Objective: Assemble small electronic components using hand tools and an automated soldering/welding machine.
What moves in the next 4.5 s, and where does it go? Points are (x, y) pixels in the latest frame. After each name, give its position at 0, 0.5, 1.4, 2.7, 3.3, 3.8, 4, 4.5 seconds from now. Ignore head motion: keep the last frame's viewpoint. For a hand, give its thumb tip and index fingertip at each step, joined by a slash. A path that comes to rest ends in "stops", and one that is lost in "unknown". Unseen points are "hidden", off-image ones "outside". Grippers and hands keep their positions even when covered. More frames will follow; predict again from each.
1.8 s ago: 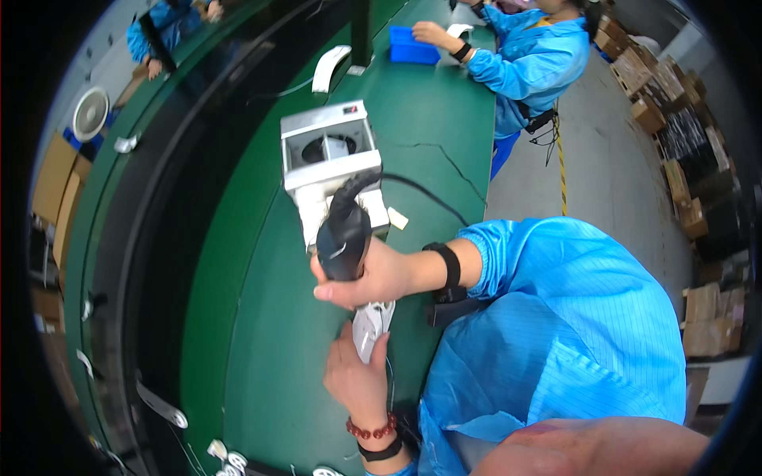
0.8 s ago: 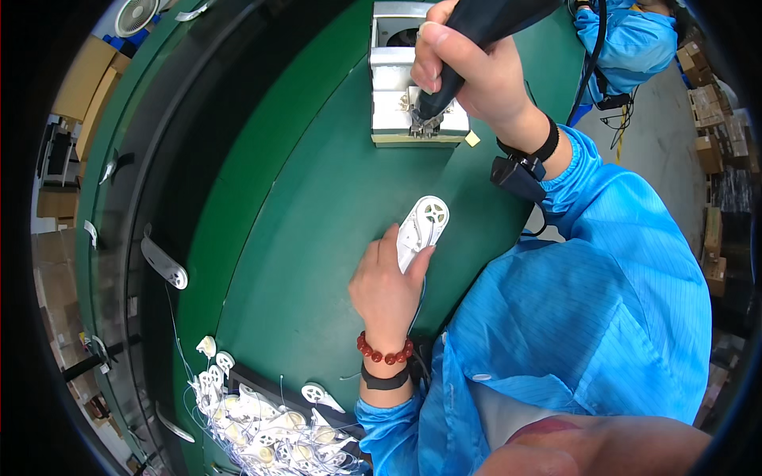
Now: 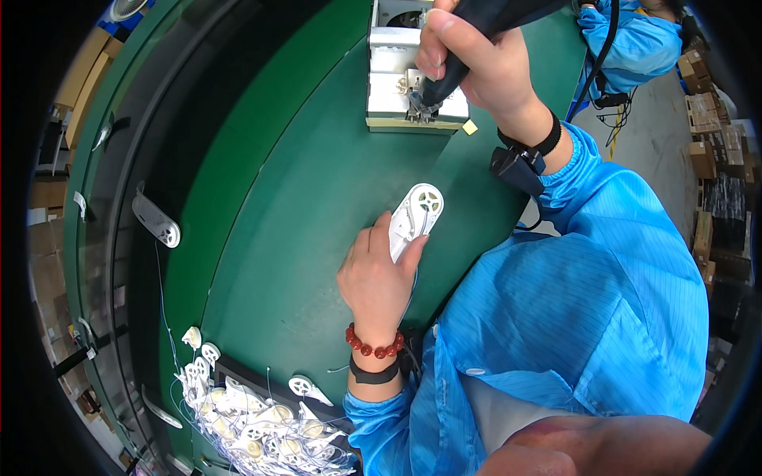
black electric screwdriver: (482, 24) (501, 75) (496, 152) (518, 178) (536, 26) (513, 26) stops
right hand: (432, 18)/(436, 35) (447, 82)/(455, 94) (443, 207)/(431, 185) (446, 255)/(437, 216) (469, 28)/(478, 37) (448, 31)/(456, 44) (448, 32)/(454, 39) (453, 29)/(457, 34)

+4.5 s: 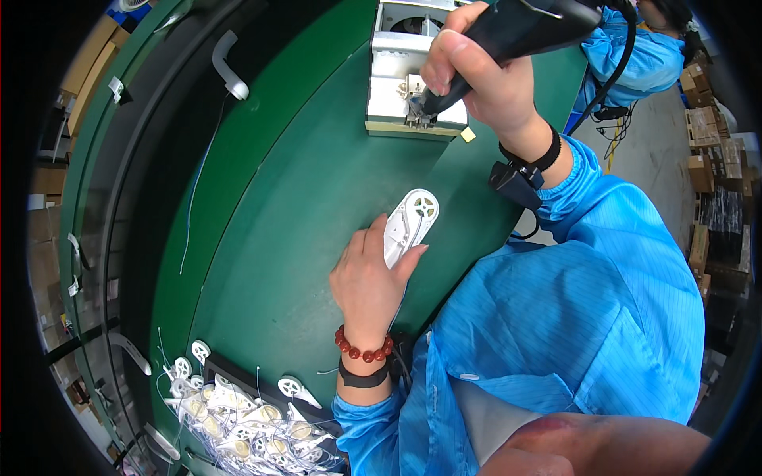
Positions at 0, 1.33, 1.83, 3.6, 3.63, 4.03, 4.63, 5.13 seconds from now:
black electric screwdriver: (506, 36) (505, 144) (527, 189) (437, 214) (437, 214) (437, 209) (430, 211) (421, 175)
white curved plastic housing with wire: hidden (401, 235) (402, 236) hidden hidden (138, 171) (219, 93) (219, 93)
white curved plastic housing with wire: (131, 352) (131, 352) (131, 352) (131, 352) (131, 352) (131, 352) (103, 276) outside
right hand: (447, 41)/(452, 46) (450, 186)/(445, 173) (450, 234)/(455, 214) (377, 232)/(382, 204) (378, 237)/(381, 209) (379, 237)/(381, 213) (378, 237)/(384, 207) (375, 211)/(380, 187)

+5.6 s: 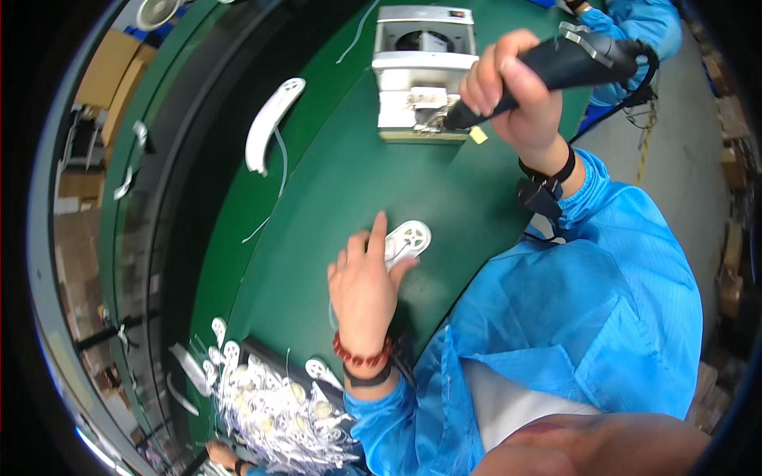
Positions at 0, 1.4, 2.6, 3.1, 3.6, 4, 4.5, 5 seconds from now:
black electric screwdriver: (548, 71) (454, 67) (411, 182) (417, 188) (412, 179) (476, 124) (471, 79) (455, 72)
white curved plastic housing with wire: (395, 250) (392, 265) stops
left hand: (410, 263)/(386, 224) (415, 268)/(386, 236) (418, 269)/(381, 245) stops
right hand: (496, 70)/(493, 67) (397, 83)/(407, 84) (371, 222)/(373, 209) (369, 229)/(374, 214) (365, 228)/(369, 216) (429, 130)/(426, 125) (419, 85)/(432, 91) (403, 82)/(410, 76)

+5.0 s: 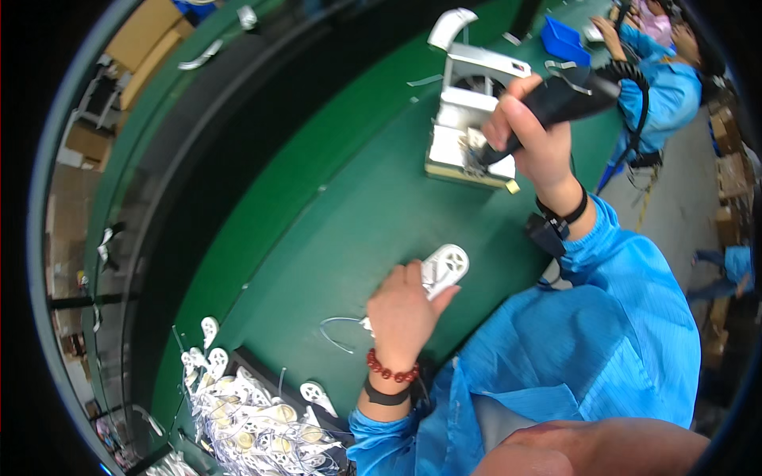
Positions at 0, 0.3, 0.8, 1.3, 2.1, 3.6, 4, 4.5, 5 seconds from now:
black electric screwdriver: (550, 107) (542, 106) (545, 175) (541, 218) (545, 242) (561, 111) (554, 104) (546, 150) (515, 259)
right hand: (506, 103)/(510, 100) (494, 113)/(500, 111) (498, 194)/(500, 183) (482, 253)/(482, 243) (480, 283)/(482, 262) (528, 108)/(523, 104) (513, 105)/(510, 102) (512, 149)/(506, 146) (471, 295)/(464, 266)

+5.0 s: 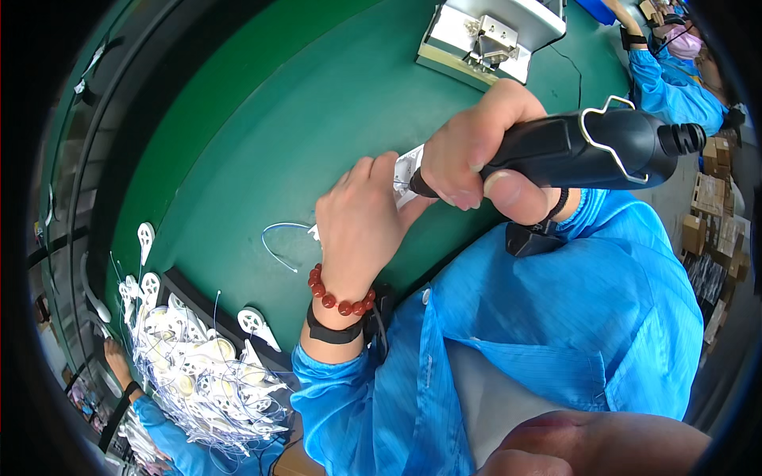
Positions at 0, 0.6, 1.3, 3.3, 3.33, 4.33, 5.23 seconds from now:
black electric screwdriver: (560, 152) (544, 141) (548, 137) (499, 92) (496, 92) (505, 81) (553, 90)
white curved plastic housing with wire: (404, 178) (402, 180) (400, 186) (274, 101) (265, 91) outside outside
white curved plastic housing with wire: (98, 306) (98, 306) (98, 306) (98, 306) (98, 306) (98, 306) (76, 128)
left hand: (426, 201)/(392, 169) (415, 194)/(397, 166) (414, 197)/(393, 174) (276, 140)/(253, 91) (261, 126)/(241, 77) (123, 204)/(106, 219) (90, 192)/(77, 207)
right hand: (487, 193)/(482, 149) (454, 181)/(450, 152) (459, 182)/(457, 147) (424, 90)/(441, 84) (424, 92)/(441, 84) (454, 83)/(464, 72) (489, 81)/(495, 73)

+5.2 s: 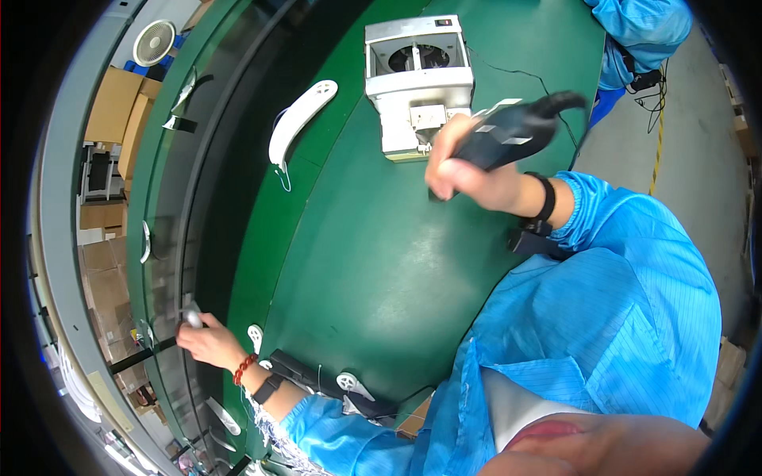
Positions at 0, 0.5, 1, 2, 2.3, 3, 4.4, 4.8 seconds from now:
black electric screwdriver: (500, 140) (482, 85) (424, 153) (367, 269) (366, 263) (366, 261) (388, 258) (384, 260)
white curved plastic housing with wire: (192, 314) (308, 316) (360, 312) (401, 292) stops
left hand: (197, 314)/(188, 326) (327, 325)/(303, 312) (394, 306)/(379, 280) (418, 299)/(383, 280) (412, 295)/(380, 278) (409, 293)/(382, 277) (407, 292)/(374, 272) (406, 292)/(375, 272)
right hand: (438, 173)/(442, 158) (415, 118)/(420, 109) (361, 185)/(368, 175) (352, 286)/(349, 275) (348, 281)/(347, 274) (348, 280)/(348, 273) (349, 289)/(364, 281) (347, 292)/(355, 277)

